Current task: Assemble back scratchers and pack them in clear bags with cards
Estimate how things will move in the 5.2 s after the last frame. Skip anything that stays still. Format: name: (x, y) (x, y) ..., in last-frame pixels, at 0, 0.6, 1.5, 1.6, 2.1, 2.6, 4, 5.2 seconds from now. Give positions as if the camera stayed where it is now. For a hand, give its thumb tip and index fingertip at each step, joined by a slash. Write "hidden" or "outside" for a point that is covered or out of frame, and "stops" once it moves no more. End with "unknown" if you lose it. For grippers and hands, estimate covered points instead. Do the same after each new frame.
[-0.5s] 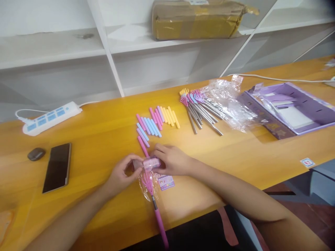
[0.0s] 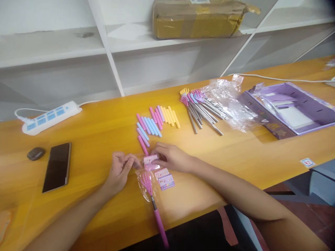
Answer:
small pink label card: (151, 160) (155, 147) (149, 161) (148, 162) (147, 163) (148, 161) (150, 167) (137, 167)
left hand: (132, 159)/(127, 162) (129, 159)/(143, 152) (124, 158)/(145, 154) (125, 158)/(145, 154) (125, 157)/(147, 153) (127, 159)/(146, 152) (145, 171)/(141, 171) (135, 173)/(130, 170)
right hand: (154, 162)/(154, 158) (160, 149)/(160, 146) (155, 159)/(149, 156) (155, 161)/(148, 158) (155, 163)/(149, 161) (155, 161)/(149, 148) (148, 173)/(149, 162) (153, 224)/(158, 215)

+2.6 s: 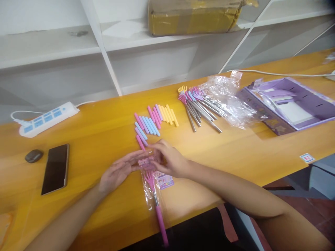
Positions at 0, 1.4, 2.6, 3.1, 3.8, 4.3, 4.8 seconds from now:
pink back scratcher in a clear bag: (155, 198) (154, 200) (149, 204) (187, 198) (301, 94) (281, 97) (264, 99)
small pink label card: (146, 161) (148, 167) (135, 168) (181, 159) (306, 62) (278, 75) (256, 85)
left hand: (125, 159)/(144, 151) (143, 171)/(140, 171) (133, 174)/(129, 171) (127, 168)/(131, 173) (137, 172)/(139, 175) (138, 172)/(139, 176) (139, 175)/(139, 178)
right hand: (153, 161)/(147, 148) (146, 173)/(147, 161) (152, 224)/(157, 215) (183, 230)/(182, 219) (292, 96)/(292, 101) unknown

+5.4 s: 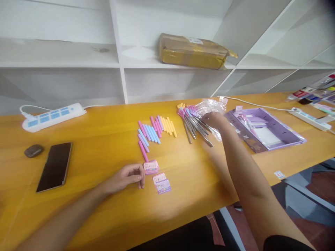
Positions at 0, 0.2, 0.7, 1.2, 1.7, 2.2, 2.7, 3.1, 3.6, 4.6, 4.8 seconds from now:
telescopic metal rod with pink claw: hidden hidden hidden hidden (194, 128) (141, 152) (136, 149) (139, 172) (190, 143) (173, 154) (174, 154)
pink tube handle: (143, 151) (143, 151) (143, 151) (143, 151) (143, 151) (143, 151) (140, 161) (136, 170) (137, 161) (140, 171) (140, 171)
left hand: (144, 176)/(142, 181) (144, 176)/(141, 181) (138, 169)/(142, 171) (138, 170)/(143, 173) (138, 171)/(143, 173) (137, 172)/(142, 176) (141, 170)/(142, 176) (138, 164)/(137, 173) (138, 162)/(139, 170) (145, 171)/(143, 178) (145, 171)/(142, 178)
right hand: (203, 119)/(203, 121) (202, 118)/(200, 120) (199, 121)/(199, 121) (194, 121)/(195, 121) (199, 118)/(198, 119) (143, 154)/(150, 154) (139, 155)/(147, 155) (142, 181)/(143, 183) (180, 141)/(170, 150) (167, 154)/(160, 160) (167, 155)/(159, 162)

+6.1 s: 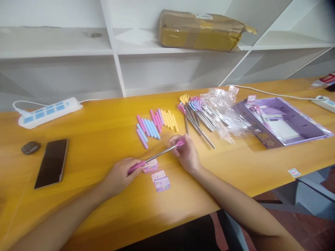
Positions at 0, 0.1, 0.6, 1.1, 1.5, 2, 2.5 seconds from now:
telescopic metal rod with pink claw: (165, 151) (166, 152) (165, 154) (161, 159) (157, 162) (157, 167) (155, 171)
pink tube handle: (137, 167) (138, 166) (136, 167) (134, 170) (133, 170) (135, 173) (135, 177)
left hand: (142, 167)/(143, 168) (142, 167)/(144, 167) (140, 167)/(143, 170) (141, 169)/(140, 175) (140, 169)/(139, 174) (141, 172)/(140, 176) (143, 175)/(140, 180)
right hand: (184, 133)/(171, 142) (184, 133)/(173, 142) (181, 139)/(167, 150) (174, 148)/(159, 160) (169, 153)/(151, 161) unknown

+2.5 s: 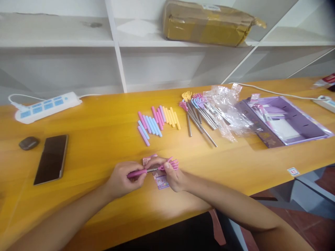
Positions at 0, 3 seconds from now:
telescopic metal rod with pink claw: (157, 169) (191, 143)
left hand: (144, 172)/(142, 177) (146, 182)/(136, 190)

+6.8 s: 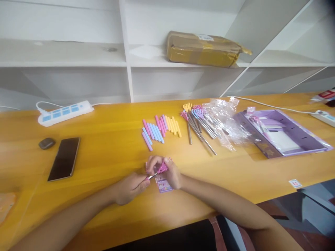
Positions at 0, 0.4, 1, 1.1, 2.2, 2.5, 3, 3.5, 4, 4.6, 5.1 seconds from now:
telescopic metal rod with pink claw: (156, 174) (157, 170) (157, 168) (157, 168) (247, 170) (247, 174) (228, 157) (162, 154) (157, 170) stops
pink tube handle: (143, 181) (145, 178) (146, 177) (145, 176) (152, 189) (152, 190) (149, 186) (143, 172) (145, 178) (144, 177) (144, 175)
left hand: (151, 179)/(142, 186) (152, 178)/(142, 184) (153, 181)/(140, 183) (153, 179)/(141, 183) (156, 193)/(144, 198) (156, 195)/(145, 200) (156, 189)/(144, 196) (150, 173)/(145, 184) (152, 178)/(146, 187) (152, 177)/(141, 185) (151, 176)/(142, 186)

